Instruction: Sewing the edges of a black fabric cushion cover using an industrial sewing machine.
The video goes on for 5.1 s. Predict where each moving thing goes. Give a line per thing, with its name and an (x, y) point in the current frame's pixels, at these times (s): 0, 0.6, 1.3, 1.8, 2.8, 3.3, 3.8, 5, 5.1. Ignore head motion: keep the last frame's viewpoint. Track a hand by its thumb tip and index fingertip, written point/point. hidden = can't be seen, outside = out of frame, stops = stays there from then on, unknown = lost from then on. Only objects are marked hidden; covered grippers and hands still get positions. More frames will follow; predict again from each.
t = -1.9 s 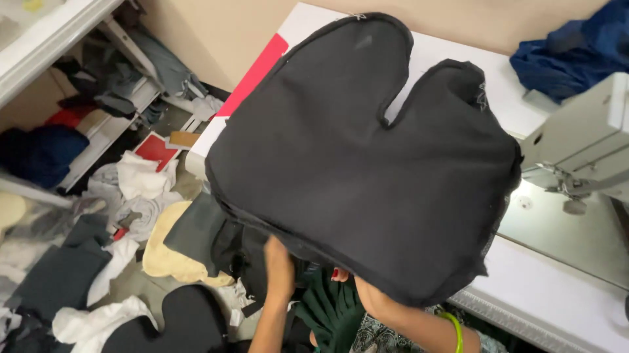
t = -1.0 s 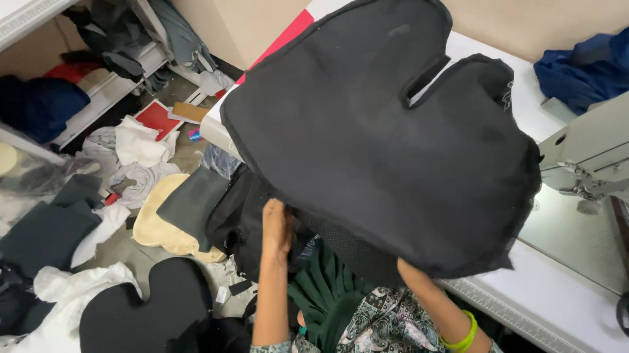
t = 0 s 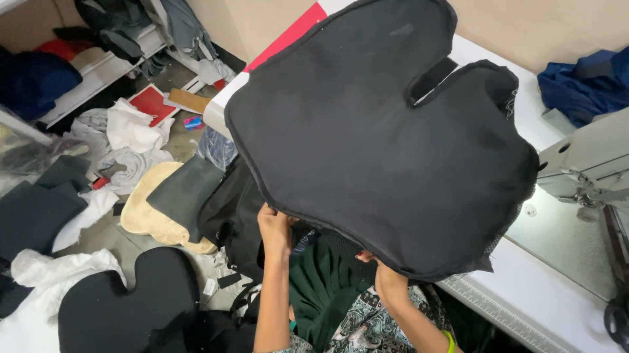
black fabric cushion cover: (380, 149) (382, 144) (372, 143) (370, 138) (381, 144) (365, 126) (381, 134) (399, 121) (399, 122)
left hand: (289, 199)/(289, 198) (287, 195)/(291, 194) (279, 204)/(276, 200) (272, 198)/(267, 188) (281, 187)/(275, 181) (267, 186)/(266, 178) (357, 288)/(372, 277) (373, 240)/(381, 241) (373, 237)/(385, 235)
right hand: (378, 247)/(370, 248) (390, 231)/(380, 232) (380, 273)/(371, 269) (378, 290)/(371, 298) (399, 293)/(408, 278) (368, 271)/(369, 267) (367, 274)/(368, 273) (481, 235)/(485, 211) (491, 231)/(487, 212)

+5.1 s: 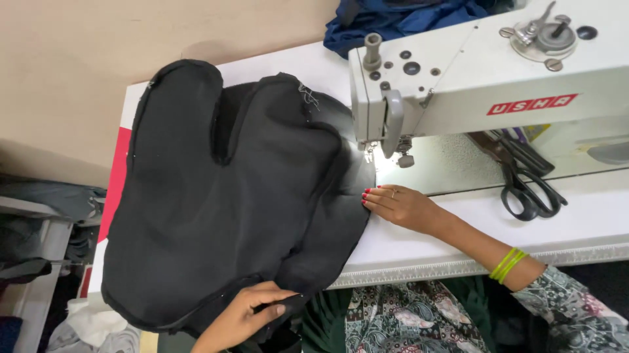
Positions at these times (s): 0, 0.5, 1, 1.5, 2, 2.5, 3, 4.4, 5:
black fabric cushion cover: (231, 200) (225, 204) (223, 201) (225, 203) (224, 199) (236, 195) (230, 191) (235, 167) (229, 160)
left hand: (284, 311)/(296, 296) (290, 311)/(304, 303) (296, 298)/(310, 283) (314, 303)/(328, 287) (322, 280)/(328, 260) (349, 297)/(357, 271) (345, 268)/(353, 247) (363, 230)/(363, 208) (368, 200)/(368, 183)
right hand: (382, 210)/(365, 199) (380, 208)/(367, 201) (374, 195)/(366, 187) (382, 204)/(372, 198) (374, 202)/(370, 195) (389, 212)/(376, 205) (386, 196)/(371, 188) (390, 198)/(373, 192) (396, 182)/(372, 175)

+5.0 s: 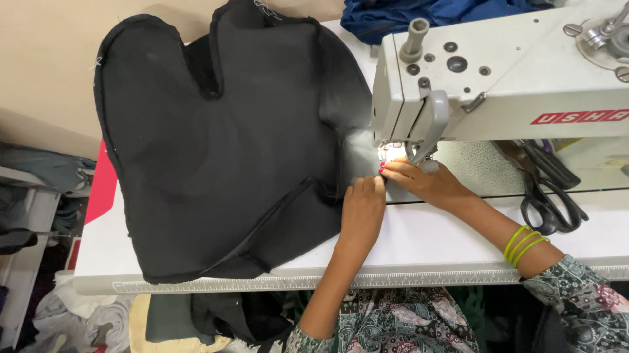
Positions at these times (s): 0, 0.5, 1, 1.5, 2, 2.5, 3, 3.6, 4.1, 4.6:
black fabric cushion cover: (230, 142) (226, 142) (234, 141) (222, 136) (218, 136) (226, 144) (227, 143) (225, 147) stops
left hand: (376, 196)/(377, 178) (381, 181)/(381, 174) (360, 222)/(364, 199) (266, 236)/(250, 226) (237, 228)/(238, 215) (260, 254)/(262, 239) (282, 250)/(273, 247) (274, 255)/(278, 247) (270, 250)/(269, 249) (275, 254)/(273, 241)
right hand: (406, 179)/(382, 170) (405, 172)/(389, 163) (388, 197)/(378, 190) (293, 236)/(279, 222) (290, 208)/(276, 200) (300, 243)/(290, 231) (301, 239)/(291, 231) (300, 236)/(288, 230) (308, 237)/(293, 230) (303, 238)/(292, 231)

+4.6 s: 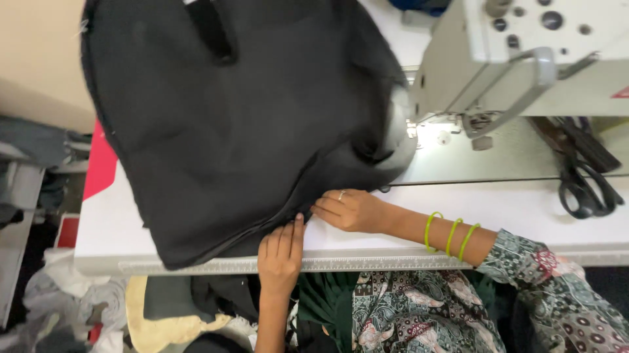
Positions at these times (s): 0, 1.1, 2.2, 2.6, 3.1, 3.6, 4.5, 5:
black fabric cushion cover: (246, 113) (259, 100) (239, 140) (240, 147) (251, 178) (252, 192) (266, 187) (269, 177)
left hand: (298, 229)/(298, 216) (285, 197)/(289, 195) (318, 225)/(318, 218) (330, 232)/(332, 226) (374, 231)/(372, 224) (392, 243)/(390, 234) (411, 216)/(409, 209) (413, 191)/(411, 185)
right hand: (328, 214)/(316, 206) (427, 157)/(408, 144) (420, 154)/(406, 148) (420, 163)/(402, 153) (428, 155)/(416, 144) (420, 172)/(406, 159) (432, 175)/(415, 166) (435, 153)/(413, 142)

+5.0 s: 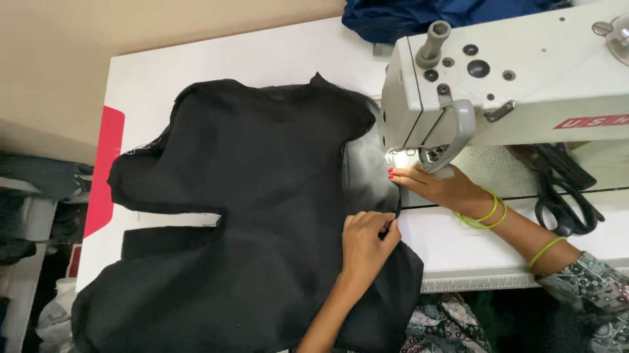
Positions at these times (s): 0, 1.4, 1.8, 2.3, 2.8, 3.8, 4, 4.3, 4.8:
black fabric cushion cover: (254, 223) (258, 184) (267, 187) (262, 184) (258, 182) (252, 178) (244, 177) (243, 172) (242, 168)
left hand: (395, 225)/(392, 218) (393, 195)/(388, 188) (389, 200)/(392, 183) (385, 191)/(379, 190) (377, 197)/(389, 185) (387, 186)/(386, 181) (384, 180)/(383, 175) (382, 170)/(377, 165) (380, 165)/(380, 161)
right hand: (417, 180)/(393, 172) (383, 276)/(386, 239) (387, 283)/(391, 248) (385, 282)/(385, 250) (386, 282)/(380, 258) (394, 221)/(398, 181) (394, 214)/(396, 175) (395, 205)/(396, 174) (396, 199)/(399, 162)

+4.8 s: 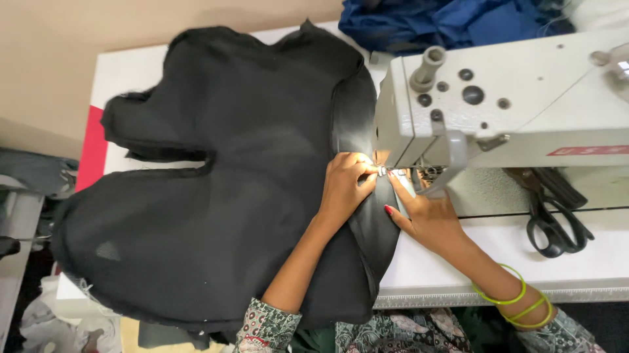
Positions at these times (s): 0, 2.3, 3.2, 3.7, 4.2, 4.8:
black fabric cushion cover: (236, 175) (253, 177) (247, 184) (248, 181) (247, 176) (249, 171)
left hand: (375, 177)/(375, 172) (399, 282)/(405, 255) (393, 229)/(394, 209) (384, 228)/(391, 206) (383, 212)/(391, 190) (388, 220)/(390, 199)
right hand: (390, 211)/(394, 174) (326, 284)/(344, 280) (322, 317)/(317, 277) (321, 317)/(314, 290) (323, 319)/(321, 279) (339, 291)/(343, 279)

